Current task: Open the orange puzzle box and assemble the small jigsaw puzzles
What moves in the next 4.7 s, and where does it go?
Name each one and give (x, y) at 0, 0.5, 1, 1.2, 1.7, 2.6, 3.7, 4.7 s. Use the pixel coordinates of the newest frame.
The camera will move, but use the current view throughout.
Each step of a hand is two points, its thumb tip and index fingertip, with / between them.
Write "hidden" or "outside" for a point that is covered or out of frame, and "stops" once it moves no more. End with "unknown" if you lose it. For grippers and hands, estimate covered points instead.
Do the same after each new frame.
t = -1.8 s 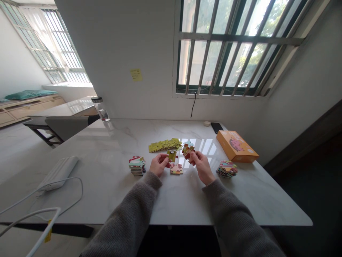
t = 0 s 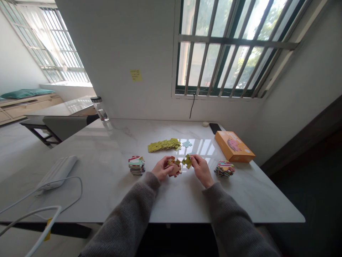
tall stack of puzzle pieces: (224, 169) (224, 169) (224, 169) (224, 169) (224, 169) (224, 170) (212, 162) (212, 165)
green puzzle piece: (187, 161) (189, 184) (189, 186) (188, 187) (220, 166) (224, 165) (212, 157) hidden
right hand: (190, 156)/(188, 159) (193, 181)/(190, 172) (196, 192)/(188, 184) (194, 193)/(188, 184) (225, 164)/(219, 159) (230, 165)/(231, 163) (219, 154)/(223, 152) (197, 161)/(203, 162)

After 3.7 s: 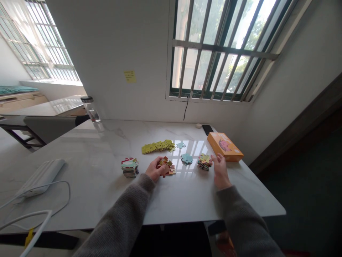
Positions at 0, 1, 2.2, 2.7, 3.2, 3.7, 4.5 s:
pink and red patterned puzzle piece: hidden hidden hidden hidden hidden (166, 178) (167, 188)
left hand: (170, 166)/(167, 161) (170, 166)/(167, 162) (170, 166)/(167, 162) (170, 166)/(167, 162) (166, 161)/(161, 163) (166, 175)/(162, 174) (165, 171)/(170, 165)
right hand: (211, 155)/(215, 152) (191, 162)/(196, 162) (217, 162)/(216, 161) (190, 170)/(187, 168) (172, 164)/(175, 169) (179, 161)/(177, 159) (174, 167)/(177, 168)

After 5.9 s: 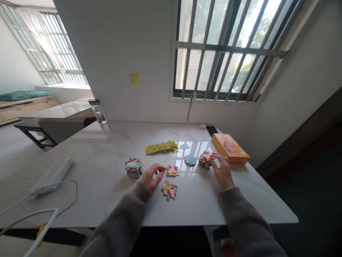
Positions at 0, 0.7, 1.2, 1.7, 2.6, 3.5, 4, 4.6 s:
pink and red patterned puzzle piece: (170, 189) (171, 191) (171, 181) (172, 180) (173, 171) stops
green and white patterned puzzle piece: hidden hidden hidden (169, 190) (169, 190) (169, 190) (169, 189) (171, 180)
left hand: (163, 173)/(167, 171) (164, 196)/(169, 187) (168, 187)/(169, 178) (169, 189)/(173, 183) (171, 176)/(173, 172) (171, 176)/(172, 172) (164, 188)/(169, 181) (168, 191)/(170, 181)
right hand: (211, 160)/(210, 156) (190, 173)/(185, 172) (176, 176)/(175, 170) (176, 175)/(175, 167) (183, 170)/(181, 163) (182, 174)/(179, 167) (175, 187)/(173, 181) (176, 179)/(174, 170)

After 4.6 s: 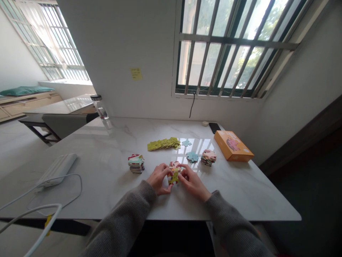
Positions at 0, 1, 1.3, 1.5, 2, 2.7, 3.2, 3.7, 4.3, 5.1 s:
green and white patterned puzzle piece: (173, 176) (176, 166) (176, 166) (175, 165) (175, 165) (174, 167) (172, 167) (172, 167) (173, 169) (178, 166)
left hand: (170, 186)/(172, 177) (174, 171)/(175, 167) (174, 171)/(174, 167) (174, 169)/(173, 167) (174, 171)/(175, 162) (172, 171)/(174, 166) (170, 172)/(172, 166) (170, 172)/(173, 163) (169, 174)/(173, 165) (174, 168)/(173, 157)
right hand: (179, 175)/(177, 166) (186, 167)/(186, 159) (185, 168)/(182, 162) (182, 166)/(180, 159) (176, 170)/(175, 163) (178, 170)/(174, 167) (178, 171)/(173, 159) (178, 171)/(173, 158) (177, 170)/(174, 157) (180, 162)/(179, 157)

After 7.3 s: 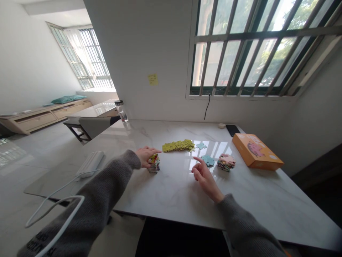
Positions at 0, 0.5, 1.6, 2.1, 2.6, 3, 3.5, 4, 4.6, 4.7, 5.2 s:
small pile of teal puzzle pieces: (208, 161) (208, 161) (208, 161) (197, 169) (187, 176) (186, 177) (185, 175) (182, 176) (185, 172) (186, 172) (191, 169)
teal puzzle piece: (201, 146) (201, 146) (201, 146) (201, 146) (201, 146) (203, 148) (193, 169) (196, 173) (187, 170) (188, 171) hidden
left hand: (150, 165)/(161, 153) (152, 166)/(163, 156) (188, 176)/(191, 172) (184, 172)/(187, 169) (190, 183)/(192, 168) (190, 183)/(191, 172) (181, 176)/(187, 169) (181, 181)/(187, 168) (184, 177)/(187, 161) (185, 176)/(188, 162) (185, 165)/(185, 161)
right hand: (194, 168)/(193, 158) (194, 168)/(193, 158) (199, 167)/(194, 161) (192, 162)/(191, 160) (196, 151)/(195, 146) (196, 153)/(197, 149) (194, 173)/(192, 174) (196, 172)/(195, 168) (189, 175)/(188, 168) (189, 175)/(188, 171) (194, 171)/(190, 168)

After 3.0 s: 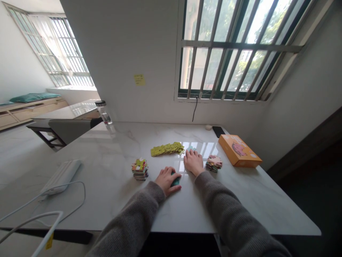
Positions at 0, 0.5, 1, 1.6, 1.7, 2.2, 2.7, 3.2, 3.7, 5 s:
small pile of teal puzzle pieces: (176, 181) (175, 180) (172, 181) (175, 177) (176, 176) (181, 173) (179, 176) (180, 177) (182, 178) (177, 180)
teal puzzle piece: (192, 150) (183, 173) (186, 177) (177, 175) (178, 175) hidden hidden hidden hidden hidden
left hand: (181, 188)/(181, 176) (171, 181)/(177, 172) (171, 187)/(177, 172) (174, 182)/(177, 165) (175, 181)/(178, 166) (175, 169)/(175, 164) (179, 173)/(173, 171) (179, 183)/(181, 171) (181, 182)/(180, 171) (174, 177)/(174, 174)
right hand: (185, 156)/(186, 151) (184, 177)/(182, 178) (186, 176)/(185, 171) (179, 179)/(177, 172) (179, 179)/(178, 175) (184, 175)/(180, 172) (182, 171)/(180, 164) (181, 171)/(180, 171) (189, 170)/(185, 168) (177, 184)/(175, 171)

